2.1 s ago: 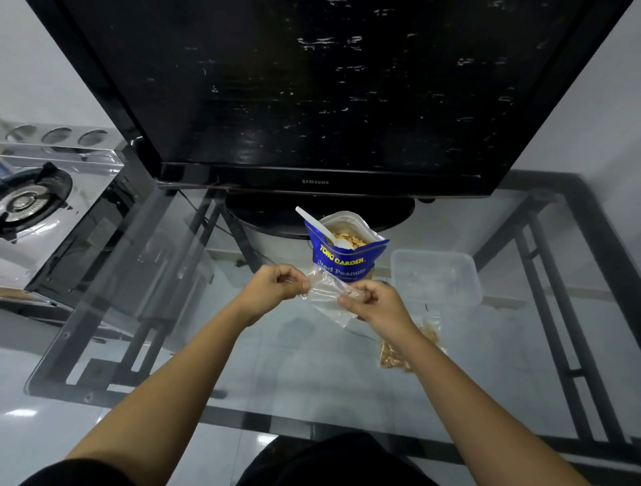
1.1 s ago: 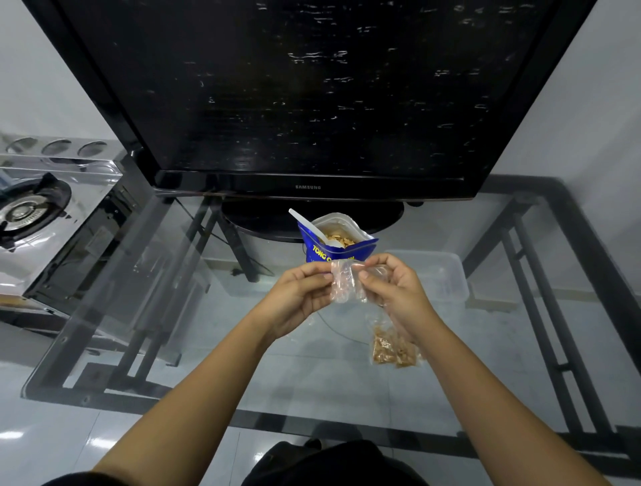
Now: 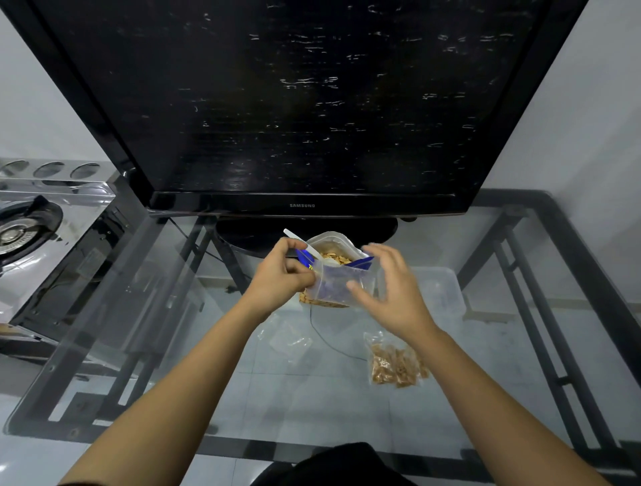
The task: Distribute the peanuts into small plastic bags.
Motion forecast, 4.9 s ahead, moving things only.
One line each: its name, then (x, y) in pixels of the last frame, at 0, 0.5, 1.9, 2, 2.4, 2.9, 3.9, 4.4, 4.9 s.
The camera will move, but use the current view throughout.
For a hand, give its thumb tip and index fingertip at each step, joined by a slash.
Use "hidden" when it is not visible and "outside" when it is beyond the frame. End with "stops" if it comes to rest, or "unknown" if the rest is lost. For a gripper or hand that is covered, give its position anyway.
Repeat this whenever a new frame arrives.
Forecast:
white plastic spoon: (304, 246) (304, 246) (307, 245) (309, 243) (312, 246) (319, 246) (303, 215) (320, 171) (324, 237)
small clear zip bag: (343, 283) (336, 271) (357, 260) (357, 260) (357, 260) (358, 261) (349, 242) (350, 236) (367, 254)
left hand: (312, 280)/(309, 249) (321, 268)/(320, 238) (295, 228)/(300, 235) (302, 229)/(306, 236) (296, 232)/(305, 236) (304, 234)/(310, 236) (281, 200)/(289, 203) (310, 156)/(314, 166) (318, 232)/(322, 239)
right hand: (346, 289)/(356, 248) (319, 295)/(329, 249) (346, 268)/(355, 255) (346, 268)/(354, 255) (347, 269)/(354, 256) (347, 271)/(354, 257) (330, 253)/(347, 234) (336, 237)/(353, 222) (355, 254)/(364, 245)

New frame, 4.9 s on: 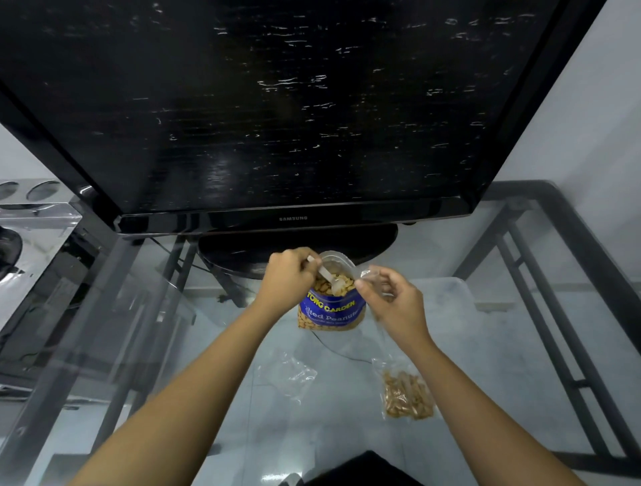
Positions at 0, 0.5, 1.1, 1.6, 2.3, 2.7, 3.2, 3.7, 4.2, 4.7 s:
white plastic spoon: (324, 273) (316, 269) (296, 246) (348, 263) (317, 303) (305, 311) (305, 311) (305, 311) (305, 311) hidden
small clear zip bag: (376, 286) (378, 285) (360, 278) (351, 283) (373, 360) (370, 391) stops
small clear zip bag: (288, 376) (288, 376) (288, 376) (288, 376) (288, 376) (294, 382) (306, 366) (333, 322) (347, 321) (354, 305)
left hand: (315, 257)/(320, 264) (289, 253)/(297, 257) (273, 219)/(282, 223) (343, 213)/(342, 222) (296, 258)/(271, 248) (285, 362)/(271, 339) (308, 351)/(306, 347) (293, 299)/(292, 290) (312, 299)/(300, 278) (321, 284)/(308, 260)
right hand: (359, 282)/(367, 268) (362, 281)/(370, 267) (339, 283)/(355, 254) (359, 273)/(358, 251) (378, 363)/(374, 342) (381, 389)/(371, 365) (347, 354)/(355, 341) (358, 303)/(375, 273) (374, 307)/(383, 268) (382, 295)/(388, 254)

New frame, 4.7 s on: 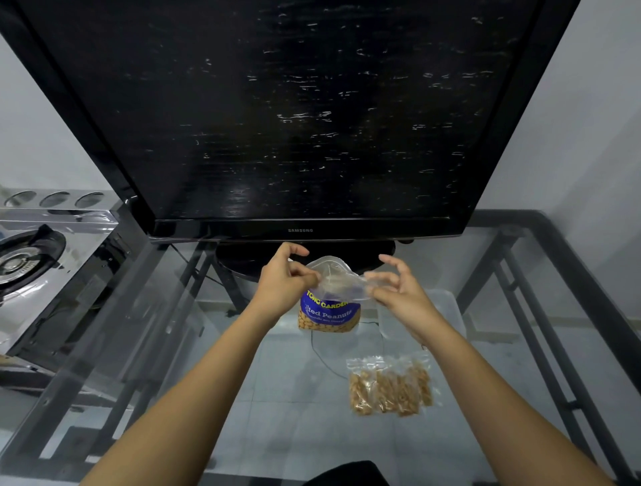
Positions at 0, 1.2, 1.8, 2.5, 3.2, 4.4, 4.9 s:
white plastic spoon: hidden (318, 261) (305, 260) (313, 265) (295, 254) (316, 258) (315, 263)
small clear zip bag: (340, 286) (354, 276) (355, 275) (354, 277) (354, 267) (360, 273) (359, 274)
left hand: (317, 275)/(308, 254) (315, 255)/(315, 254) (294, 246)/(296, 254) (300, 253)/(305, 263) (270, 244)/(276, 251) (308, 250)/(311, 256) (305, 255)/(309, 264)
right hand: (369, 289)/(377, 256) (344, 288)/(355, 273) (348, 289)/(357, 274) (347, 290)/(355, 275) (342, 282)/(356, 262) (348, 277)/(361, 267) (349, 279)/(359, 268)

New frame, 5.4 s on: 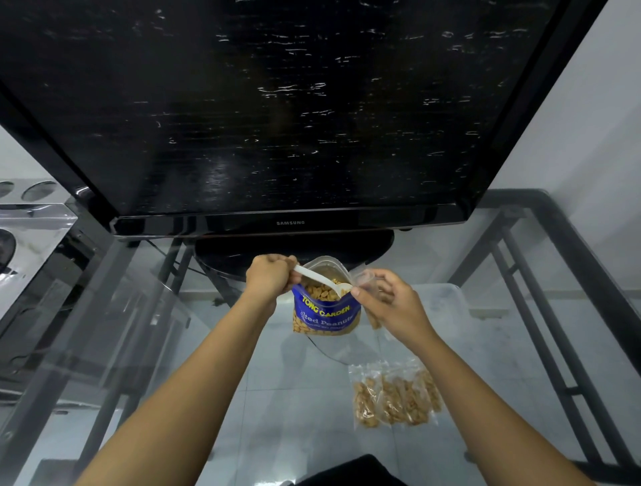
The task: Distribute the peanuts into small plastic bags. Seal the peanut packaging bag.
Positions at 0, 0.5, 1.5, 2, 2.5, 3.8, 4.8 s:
white plastic spoon: (317, 277) (296, 261) (247, 260) (250, 360) (260, 359) (264, 368) (264, 368)
small clear zip bag: (371, 291) (370, 278) (344, 337) (337, 399) (339, 404) (343, 400) (343, 400)
left hand: (288, 258)/(293, 266) (260, 242)/(267, 246) (187, 232)/(202, 239) (252, 368)/(251, 358) (262, 401)/(261, 380) (284, 290)/(286, 285) (328, 290)/(326, 279)
right hand: (355, 289)/(363, 273) (353, 287)/(368, 263) (345, 330)/(345, 315) (345, 398)/(342, 374) (344, 389)/(343, 367) (363, 291)/(364, 288) (363, 290)/(365, 285)

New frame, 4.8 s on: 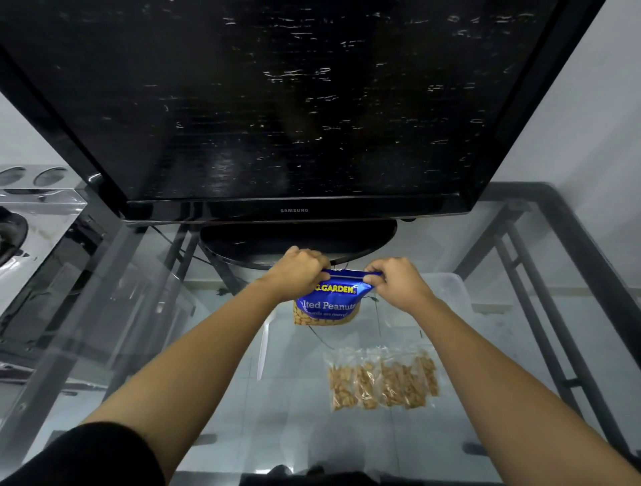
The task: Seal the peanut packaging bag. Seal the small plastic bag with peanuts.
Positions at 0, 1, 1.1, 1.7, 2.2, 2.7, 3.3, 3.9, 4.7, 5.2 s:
small clear zip bag: (368, 380) (368, 380) (368, 380) (368, 380) (368, 380) (368, 380) (368, 380) (368, 380) (354, 390) (343, 379)
small clear zip bag: (343, 382) (343, 382) (343, 382) (337, 384) (342, 382) (347, 369) (345, 366) (313, 373) (310, 393) (308, 408)
left hand: (329, 274)/(327, 264) (323, 350)/(322, 338) (329, 357)/(325, 341) (329, 358)/(330, 345) (339, 355)/(339, 360) (325, 350)/(320, 349) (330, 350)/(320, 351) (313, 377)/(311, 371) (339, 374)/(335, 353) (344, 355)/(346, 354)
right hand: (364, 275)/(366, 271) (360, 347)/(357, 334) (355, 354)/(355, 335) (355, 360)/(353, 357) (353, 354)/(350, 354) (358, 345)/(356, 347) (354, 342)/(351, 346) (368, 353)/(363, 336) (361, 371)/(354, 351) (353, 353)/(352, 354)

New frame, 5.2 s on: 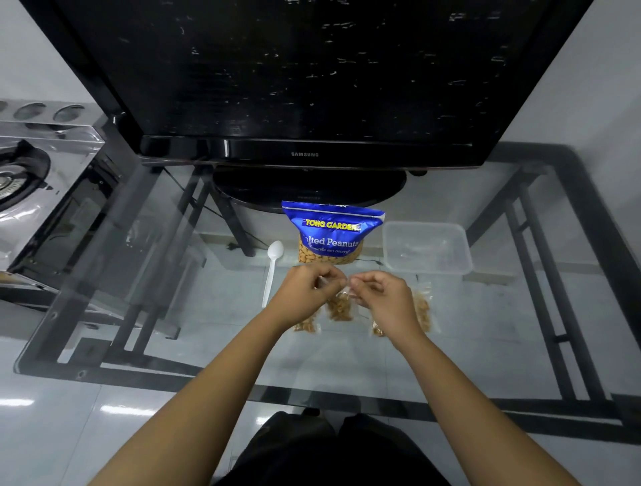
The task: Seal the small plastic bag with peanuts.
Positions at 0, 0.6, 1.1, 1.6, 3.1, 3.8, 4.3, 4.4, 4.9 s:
small clear zip bag: (340, 303) (348, 297) (319, 311) hidden hidden hidden hidden hidden hidden
small clear zip bag with peanuts: (380, 327) (380, 327) (381, 311) (371, 311) (352, 303) hidden hidden hidden hidden
small clear zip bag with peanuts: hidden hidden hidden hidden hidden (387, 310) (372, 308) (374, 304) (379, 305)
left hand: (343, 280)/(345, 280) (334, 283)/(326, 283) (316, 310)/(310, 309) (331, 299)/(323, 286) (345, 309)/(345, 305) (342, 300)/(338, 285) (362, 283)/(367, 285) (369, 282)/(371, 282) (367, 288)/(364, 292)
right hand: (351, 279)/(350, 279) (359, 273)/(355, 277) (390, 312)/(390, 301) (375, 316)/(370, 298) (383, 289)/(383, 284) (389, 313)/(386, 300) (387, 280)/(383, 282) (385, 278)/(381, 281) (390, 279)/(388, 283)

